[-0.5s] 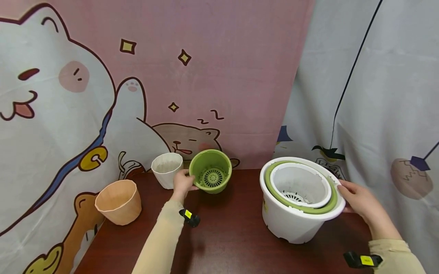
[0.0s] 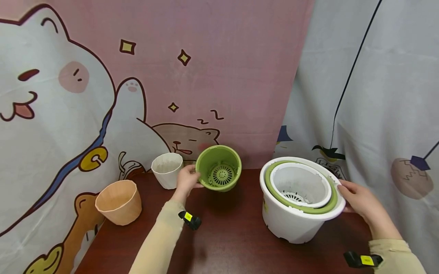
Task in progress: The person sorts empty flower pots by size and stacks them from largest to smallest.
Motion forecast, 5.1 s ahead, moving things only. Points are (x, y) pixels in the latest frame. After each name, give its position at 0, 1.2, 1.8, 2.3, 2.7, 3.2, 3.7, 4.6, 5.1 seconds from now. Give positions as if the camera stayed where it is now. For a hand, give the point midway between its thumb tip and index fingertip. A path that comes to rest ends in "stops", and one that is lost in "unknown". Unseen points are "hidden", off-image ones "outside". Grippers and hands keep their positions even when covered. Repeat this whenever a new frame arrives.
small green flower pot: (219, 168) (234, 148) (253, 142) (275, 146) (290, 154) (302, 165) (303, 168) (305, 170) (307, 174)
left hand: (205, 171) (216, 151) (231, 143) (250, 144) (263, 149) (275, 156) (277, 160) (279, 164) (282, 166)

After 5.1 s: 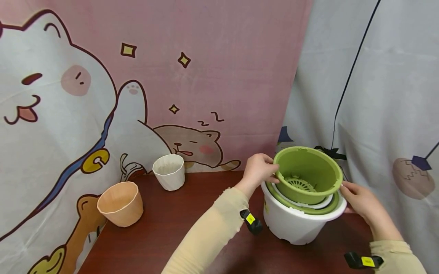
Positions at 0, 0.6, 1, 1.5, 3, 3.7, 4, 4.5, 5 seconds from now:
left hand: (282, 167) (278, 173) (275, 173) (263, 177) (202, 180) (187, 173) (187, 173) (187, 175) (183, 179)

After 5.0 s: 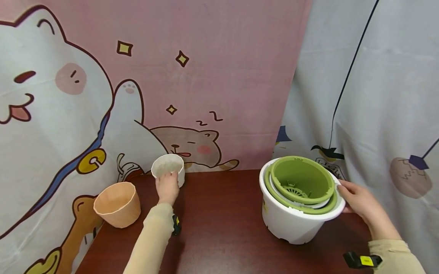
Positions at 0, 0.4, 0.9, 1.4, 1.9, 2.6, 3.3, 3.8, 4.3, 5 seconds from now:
small white faceted flower pot: (168, 168) (170, 169) (175, 175) (187, 171) (204, 166) (227, 160) (248, 149) (263, 142) (287, 145) (305, 163)
left hand: (181, 179) (181, 181) (182, 183) (193, 180) (207, 176) (226, 169) (244, 160) (259, 155) (279, 158) (299, 173)

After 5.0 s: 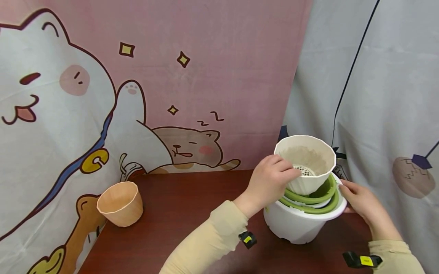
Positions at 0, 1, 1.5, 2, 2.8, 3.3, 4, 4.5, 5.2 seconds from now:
small white faceted flower pot: (305, 163) (305, 177) stops
left hand: (299, 173) (301, 188) (301, 189) (298, 188) (274, 193) (250, 195) (207, 198) (178, 206) (129, 203)

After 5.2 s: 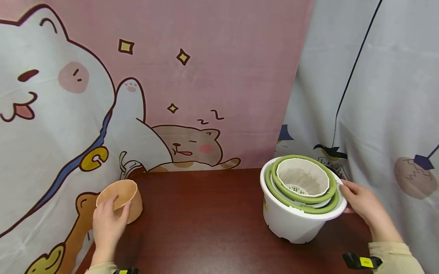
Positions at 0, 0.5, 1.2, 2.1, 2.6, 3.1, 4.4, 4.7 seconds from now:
peach faceted flower pot: (120, 201) (120, 201) (120, 202) (120, 202) (121, 204) (128, 199) (176, 181) (186, 178)
left hand: (128, 201) (95, 201) (95, 203) (104, 207) (103, 209) (111, 203) (161, 176) (173, 171)

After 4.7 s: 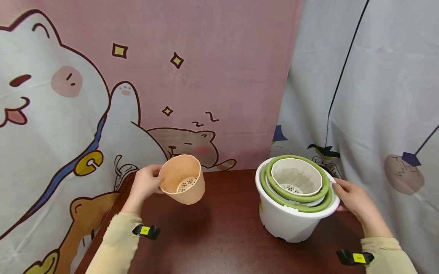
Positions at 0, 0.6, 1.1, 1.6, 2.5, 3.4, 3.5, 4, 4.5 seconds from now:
peach faceted flower pot: (182, 180) (209, 168) (232, 153) (263, 145) (300, 161) (301, 170) stops
left hand: (168, 173) (195, 160) (217, 145) (244, 135) (280, 149) (281, 157) (280, 157) (279, 161) (271, 165)

